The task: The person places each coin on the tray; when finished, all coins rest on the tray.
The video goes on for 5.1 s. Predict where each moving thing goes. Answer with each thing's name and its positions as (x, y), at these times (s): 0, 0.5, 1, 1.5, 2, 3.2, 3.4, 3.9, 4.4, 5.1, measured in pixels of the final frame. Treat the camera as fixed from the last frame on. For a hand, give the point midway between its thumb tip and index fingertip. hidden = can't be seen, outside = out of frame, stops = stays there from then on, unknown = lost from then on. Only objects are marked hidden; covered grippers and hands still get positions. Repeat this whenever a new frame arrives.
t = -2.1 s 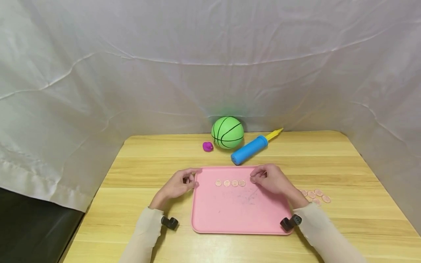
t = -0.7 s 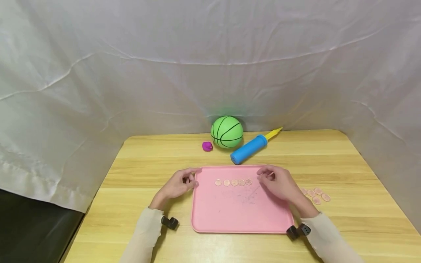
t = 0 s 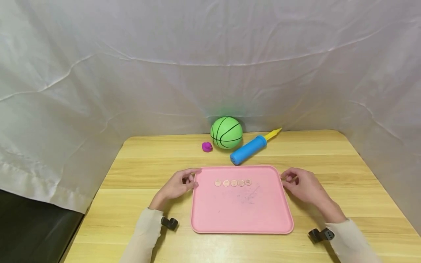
copper coin: hidden hidden (305, 191) (299, 191) (291, 188) (265, 189) (259, 190) (241, 189) (226, 191) (218, 191)
right hand: (283, 181) (292, 189) (297, 189) (298, 195) (290, 188) (264, 187) (259, 188) (243, 186) (229, 188) (220, 188)

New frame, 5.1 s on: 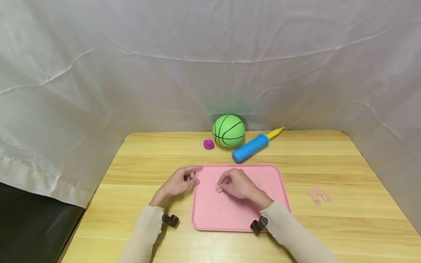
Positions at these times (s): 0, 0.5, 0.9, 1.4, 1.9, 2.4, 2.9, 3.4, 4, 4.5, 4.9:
copper coin: (319, 191) (319, 191) (319, 191) (319, 191) (319, 191) (319, 191) (319, 191) (319, 190) (316, 186) (309, 184) (297, 184)
right hand: (221, 186) (236, 177) (258, 175) (285, 173) (308, 178) (320, 185) (318, 189) (317, 188) (315, 184) (308, 183) (295, 182)

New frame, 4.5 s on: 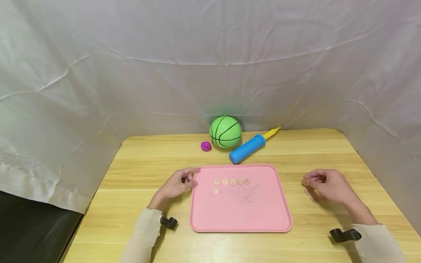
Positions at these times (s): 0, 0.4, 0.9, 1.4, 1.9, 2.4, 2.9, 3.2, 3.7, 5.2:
copper coin: (305, 182) (293, 183) (282, 183) (264, 185) (244, 188) (230, 189) (223, 190) stops
right hand: (305, 181) (292, 181) (280, 182) (263, 184) (244, 188) (230, 189) (224, 189) (226, 187) (234, 184) (292, 183)

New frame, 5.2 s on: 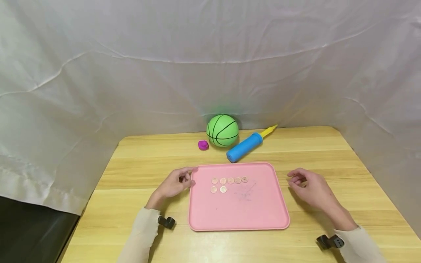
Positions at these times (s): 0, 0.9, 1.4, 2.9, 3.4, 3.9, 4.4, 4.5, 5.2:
copper coin: (305, 189) (305, 189) (305, 188) (290, 183) (271, 183) (249, 185) (233, 187) stops
right hand: (289, 180) (304, 186) (303, 187) (289, 181) (271, 183) (249, 185) (236, 184) stops

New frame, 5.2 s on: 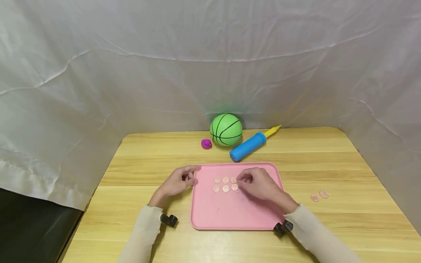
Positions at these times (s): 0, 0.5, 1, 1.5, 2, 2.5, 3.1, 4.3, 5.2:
copper coin: (324, 194) (324, 194) (324, 194) (324, 194) (324, 194) (324, 194) (323, 193) (310, 184) (280, 182)
right hand: (239, 182) (256, 181) (271, 178) (297, 173) (314, 178) (324, 187) (322, 192) (311, 184) (282, 182)

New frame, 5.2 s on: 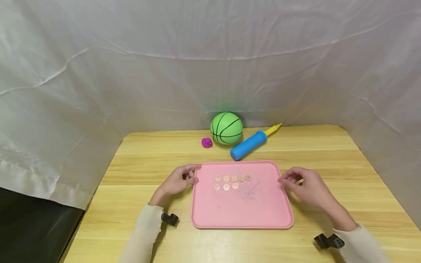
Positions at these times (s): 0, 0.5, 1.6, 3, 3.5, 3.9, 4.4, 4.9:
copper coin: (281, 180) (260, 183) (244, 185) stops
right hand: (282, 181) (261, 182) (247, 183) (283, 173) (300, 178) (310, 183) (314, 193) (312, 193)

